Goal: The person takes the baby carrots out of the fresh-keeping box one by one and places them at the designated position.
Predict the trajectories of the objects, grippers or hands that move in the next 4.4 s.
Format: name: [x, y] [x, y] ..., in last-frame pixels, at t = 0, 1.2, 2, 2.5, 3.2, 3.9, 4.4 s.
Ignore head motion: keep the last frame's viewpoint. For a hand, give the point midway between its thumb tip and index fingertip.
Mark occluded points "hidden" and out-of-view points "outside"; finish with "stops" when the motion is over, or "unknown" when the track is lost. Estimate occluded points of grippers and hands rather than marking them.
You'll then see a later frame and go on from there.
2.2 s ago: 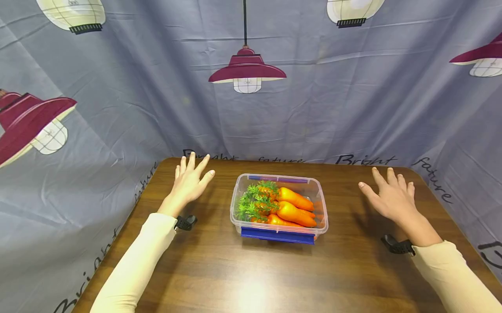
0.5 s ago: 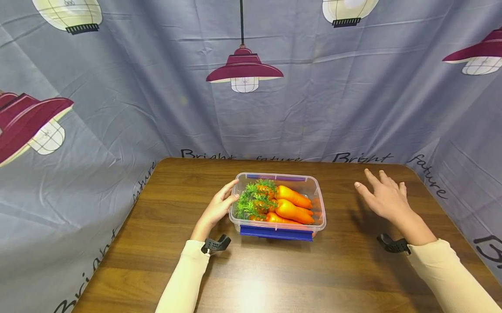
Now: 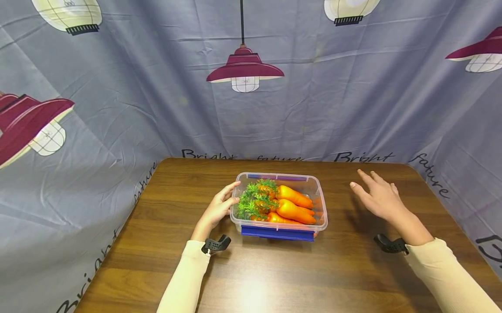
orange carrot with green top: [292, 196] [292, 196] [287, 194] [286, 193] [287, 194] [300, 180] [317, 175]
right hand: [361, 176] [298, 185] [293, 192] [292, 191] [292, 191] [303, 174] [324, 162]

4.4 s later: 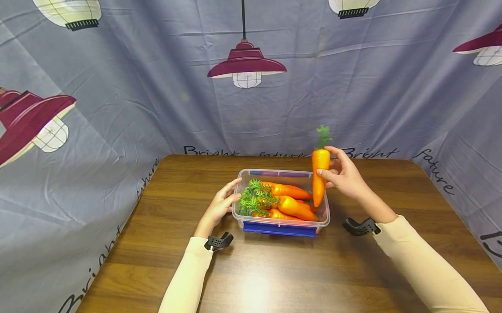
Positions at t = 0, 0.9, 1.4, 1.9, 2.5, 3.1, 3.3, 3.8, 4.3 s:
orange carrot with green top: [319, 172] [334, 199] [326, 205] stops
right hand: [326, 159] [338, 186] [333, 193] [334, 194] [338, 192] [337, 175] [324, 177] [297, 197] [290, 204]

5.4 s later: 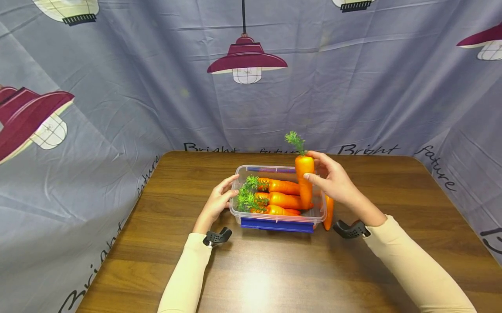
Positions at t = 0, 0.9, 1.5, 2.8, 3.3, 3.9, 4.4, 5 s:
orange carrot with green top: [305, 179] [349, 193] [338, 201] [334, 204] [330, 202] stops
right hand: [311, 165] [355, 178] [343, 186] [350, 185] [334, 171] [304, 177] [286, 195] [284, 198]

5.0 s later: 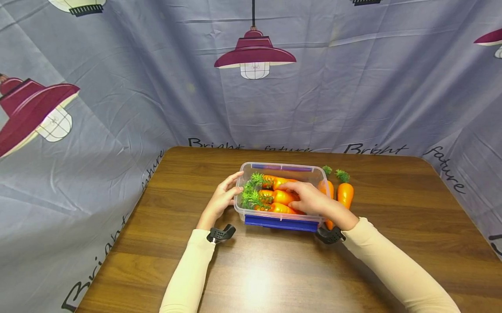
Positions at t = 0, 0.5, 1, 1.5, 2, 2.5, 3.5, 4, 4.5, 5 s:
orange carrot with green top: [285, 198] [284, 198] [284, 196] [294, 189] [302, 185] [325, 176] [364, 197] [363, 203] [359, 205] [358, 206]
right hand: [289, 197] [289, 196] [287, 193] [293, 180] [305, 173] [332, 160] [370, 182] [370, 190] stops

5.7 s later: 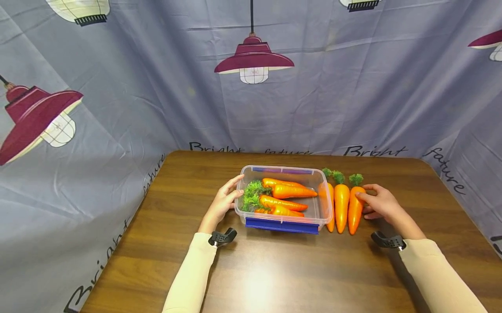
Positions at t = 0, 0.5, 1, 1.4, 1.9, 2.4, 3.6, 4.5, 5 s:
orange carrot with green top: [285, 213] [285, 213] [285, 213] [285, 213] [285, 213] [282, 210] [293, 194] [351, 181] [375, 200]
right hand: [366, 191] [373, 181] [339, 172] [311, 180] [291, 204] [285, 209] [292, 183] [358, 162] [383, 184]

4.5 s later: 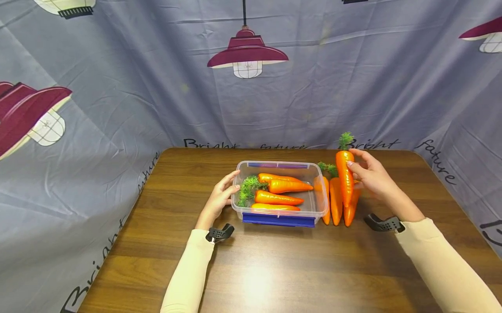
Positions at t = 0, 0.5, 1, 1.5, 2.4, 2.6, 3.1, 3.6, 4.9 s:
orange carrot with green top: [346, 175] [370, 193] [372, 202] [366, 203] [366, 205] [364, 204] [367, 205] [365, 205] [373, 194]
right hand: [352, 156] [377, 177] [383, 186] [380, 188] [378, 190] [377, 190] [385, 189] [379, 191] [314, 166]

